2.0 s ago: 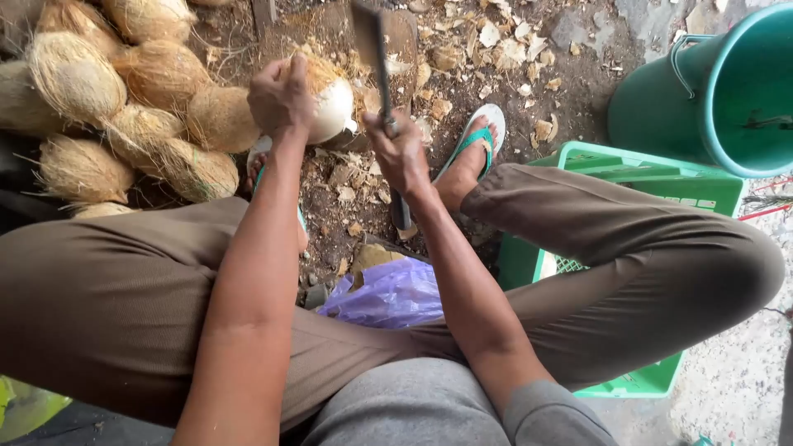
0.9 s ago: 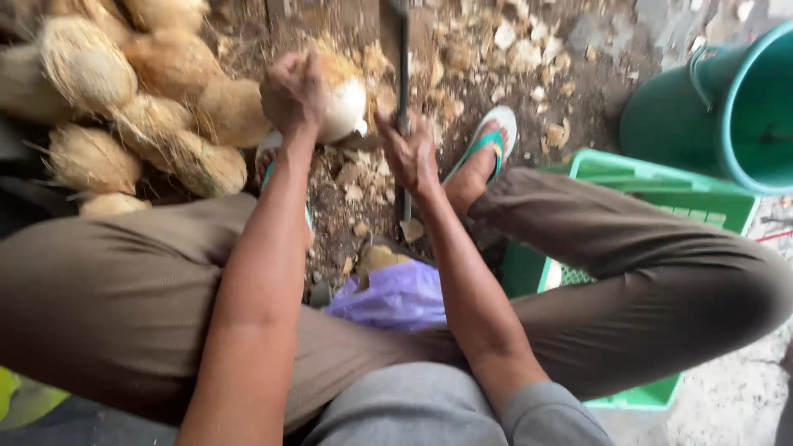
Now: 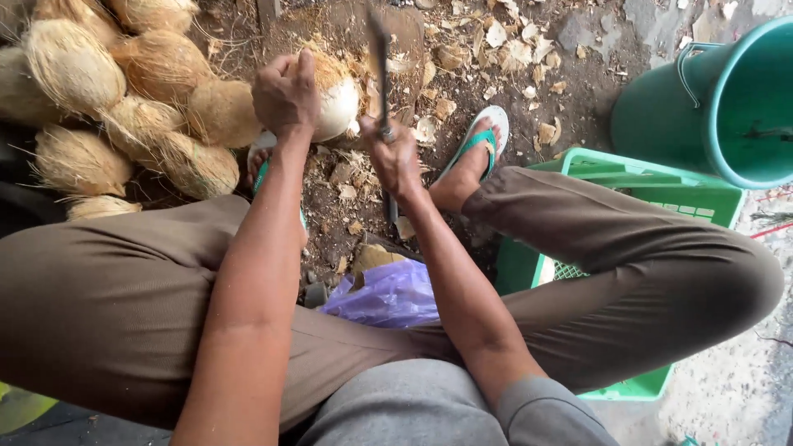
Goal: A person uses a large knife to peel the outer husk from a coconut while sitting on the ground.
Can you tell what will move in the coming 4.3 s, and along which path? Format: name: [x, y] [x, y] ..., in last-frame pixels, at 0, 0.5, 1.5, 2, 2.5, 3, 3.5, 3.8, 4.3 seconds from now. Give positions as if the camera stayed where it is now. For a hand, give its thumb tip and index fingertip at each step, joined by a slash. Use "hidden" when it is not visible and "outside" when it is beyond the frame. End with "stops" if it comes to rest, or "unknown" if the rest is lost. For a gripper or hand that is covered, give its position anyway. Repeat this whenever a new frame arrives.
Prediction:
partly peeled coconut: [322, 95] [319, 92] [324, 97] [324, 109] [323, 99] [324, 107] [321, 106] [309, 111] [312, 110]
large long-handled knife: [385, 119] [380, 129] [381, 120] [397, 122] [391, 117] [380, 124] [377, 142] [388, 128] [380, 119]
left hand: [305, 50]/[302, 84] [302, 54]/[303, 85] [296, 64]/[305, 86] [296, 70]/[308, 91] [299, 62]/[306, 87] [308, 68]/[309, 85] [297, 66]/[307, 81] [285, 66]/[289, 94] [290, 72]/[290, 85]
right hand: [366, 124]/[376, 149] [362, 144]/[358, 160] [358, 126]/[372, 150] [370, 120]/[379, 144] [366, 120]/[375, 145] [360, 128]/[359, 146] [360, 150]/[360, 153] [369, 138]/[381, 151] [356, 123]/[371, 147]

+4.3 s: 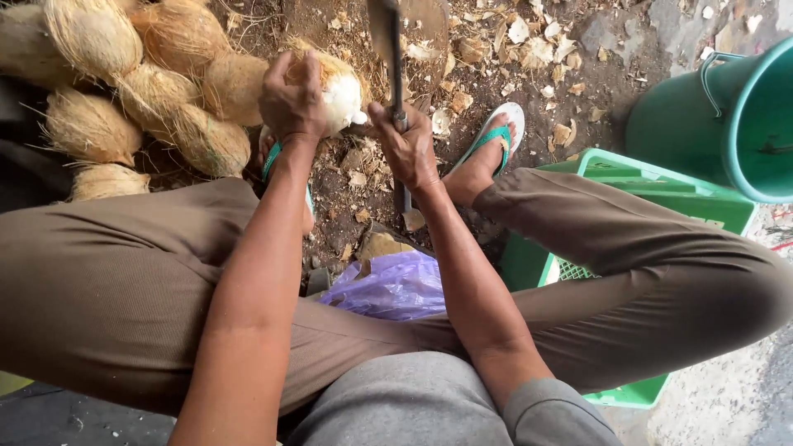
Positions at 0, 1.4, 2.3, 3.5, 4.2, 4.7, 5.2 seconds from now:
partly peeled coconut: [326, 93] [312, 90] [320, 101] [337, 89] [338, 83] stops
large long-handled knife: [398, 108] [387, 113] [437, 112] [423, 113] [412, 105] [408, 109] [391, 122]
left hand: [305, 52]/[304, 65] [287, 57]/[259, 73] [305, 56]/[289, 74] [305, 31]/[314, 56] [308, 40]/[312, 69] [308, 44]/[311, 71] [324, 36]/[309, 41]
right hand: [372, 111]/[386, 137] [376, 131]/[383, 135] [424, 122]/[426, 123] [397, 105]/[397, 129] [383, 109]/[388, 131] [385, 110]/[385, 135] [374, 129]/[390, 151]

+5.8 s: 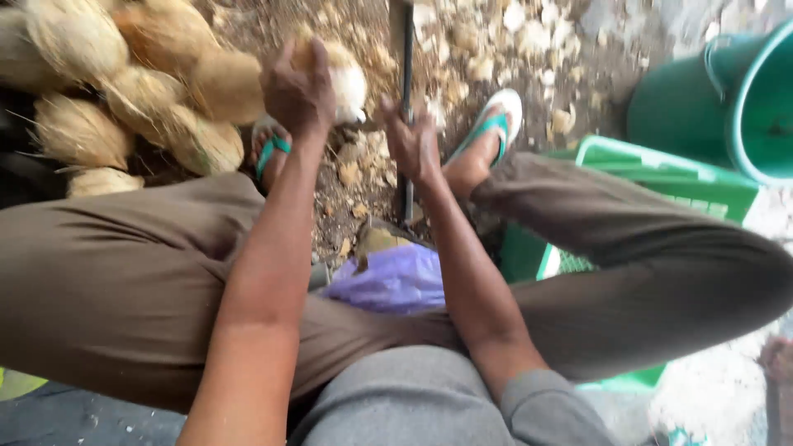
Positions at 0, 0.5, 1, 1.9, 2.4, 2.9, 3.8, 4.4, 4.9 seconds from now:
partly peeled coconut: [332, 81] [336, 94] [326, 98] [329, 95] [331, 97] [331, 90] [333, 101] [334, 92] [319, 108]
large long-handled knife: [405, 105] [413, 113] [403, 134] [387, 133] [386, 129] [411, 109] [411, 118] [382, 132] [404, 130]
left hand: [323, 51]/[299, 51] [319, 56]/[299, 53] [313, 54]/[301, 69] [308, 47]/[308, 79] [309, 48]/[316, 75] [310, 49]/[311, 80] [308, 47]/[310, 77] [312, 46]/[312, 72] [340, 72]/[296, 59]
right hand: [388, 117]/[389, 142] [390, 111]/[398, 135] [388, 146]/[396, 156] [396, 130]/[393, 136] [368, 132]/[373, 155] [388, 126]/[380, 132] [381, 118]/[384, 147] [376, 141]/[379, 154] [390, 140]/[398, 144]

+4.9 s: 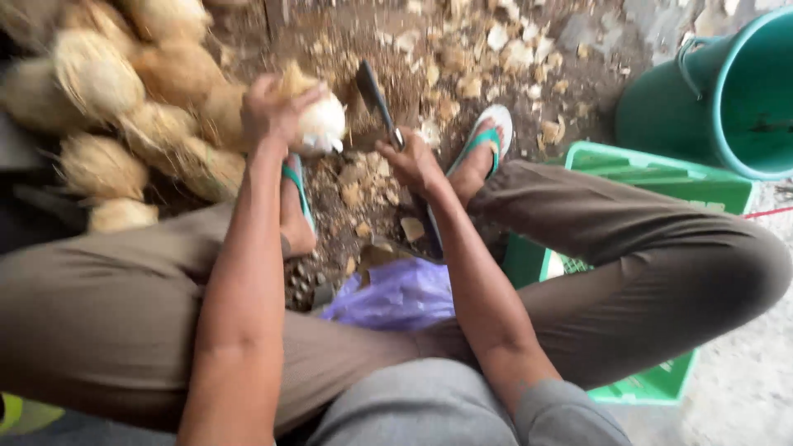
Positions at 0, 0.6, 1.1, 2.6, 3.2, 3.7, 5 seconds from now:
partly peeled coconut: [309, 114] [316, 96] [321, 94] [321, 109] [315, 111] [312, 107] [310, 102]
large long-handled knife: [393, 130] [393, 120] [398, 109] [384, 126] [373, 145] [379, 138] [387, 115]
left hand: [325, 77]/[283, 68] [319, 83]/[291, 60] [309, 63]/[288, 55] [304, 81]/[290, 79] [295, 73]/[269, 69] [291, 74]/[273, 87] [278, 53]/[289, 80]
right hand: [380, 141]/[388, 144] [377, 127]/[387, 141] [374, 115]/[385, 136] [366, 130]/[374, 146] [358, 147]/[365, 166] [365, 139]/[374, 159] [360, 118]/[373, 139]

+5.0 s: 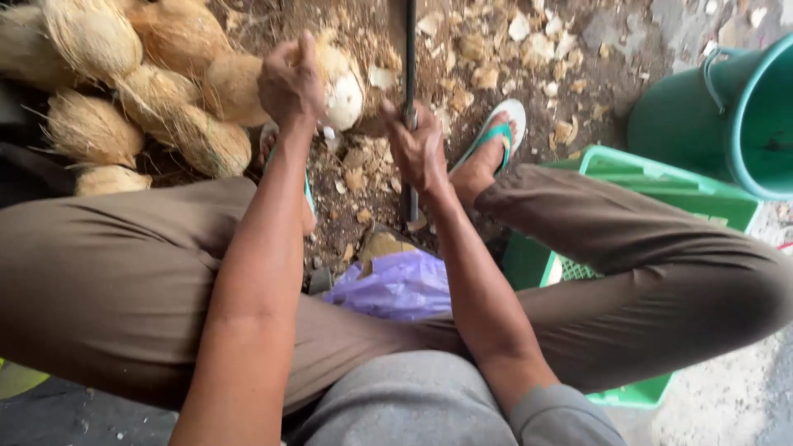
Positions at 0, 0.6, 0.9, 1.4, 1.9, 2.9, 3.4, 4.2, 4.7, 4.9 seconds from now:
large long-handled knife: [410, 108] [376, 131] [374, 119] [391, 115] [409, 111] [396, 112] [393, 121] [400, 118] [401, 104] [378, 125]
left hand: [301, 31]/[309, 61] [309, 37]/[312, 62] [309, 39]/[314, 63] [337, 50]/[326, 76] [314, 47]/[314, 82] [282, 49]/[297, 77] [285, 55]/[306, 88] [295, 54]/[305, 75] [290, 52]/[311, 77] [296, 55]/[309, 83]
right hand: [382, 108]/[393, 131] [363, 128]/[360, 146] [367, 125]/[375, 146] [376, 119]/[376, 141] [389, 113]/[401, 138] [380, 128]/[393, 153] [379, 141]/[384, 155] [386, 125]/[386, 135] [383, 114]/[384, 137] [367, 126]/[380, 148]

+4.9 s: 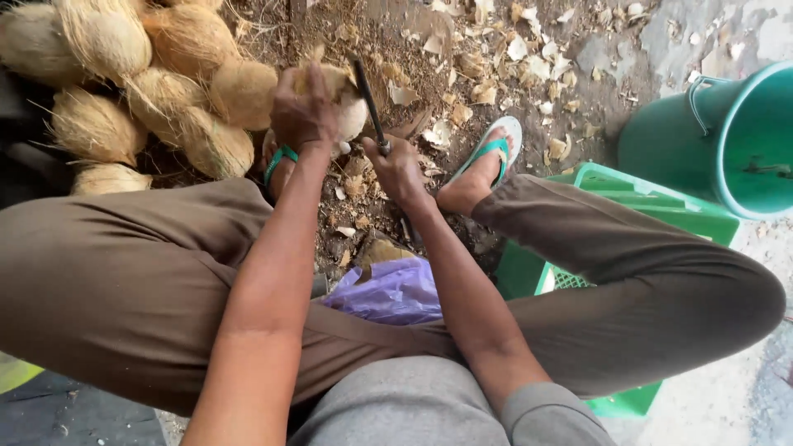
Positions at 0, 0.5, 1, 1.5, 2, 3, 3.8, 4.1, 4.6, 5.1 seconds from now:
partly peeled coconut: [332, 103] [329, 109] [332, 101] [332, 112] [335, 101] [331, 95] [340, 91] [338, 87] [333, 101] [335, 91]
large long-handled knife: [379, 135] [389, 128] [399, 125] [394, 138] [407, 124] [408, 116] [373, 133] [388, 133] [404, 127] [389, 131]
left hand: [304, 64]/[313, 92] [306, 68]/[309, 82] [300, 71]/[307, 81] [304, 63]/[301, 91] [332, 75]/[307, 63] [322, 80]/[299, 59] [307, 64]/[311, 80] [300, 57]/[308, 71] [307, 66]/[308, 77] [319, 58]/[294, 51]
right hand: [369, 135]/[380, 158] [375, 128]/[378, 149] [382, 132]/[385, 150] [378, 140]/[382, 154] [389, 129]/[385, 149] [380, 128]/[387, 142] [363, 141]/[370, 158] [376, 140]/[386, 163] [385, 132]/[387, 150] [377, 142]/[386, 166]

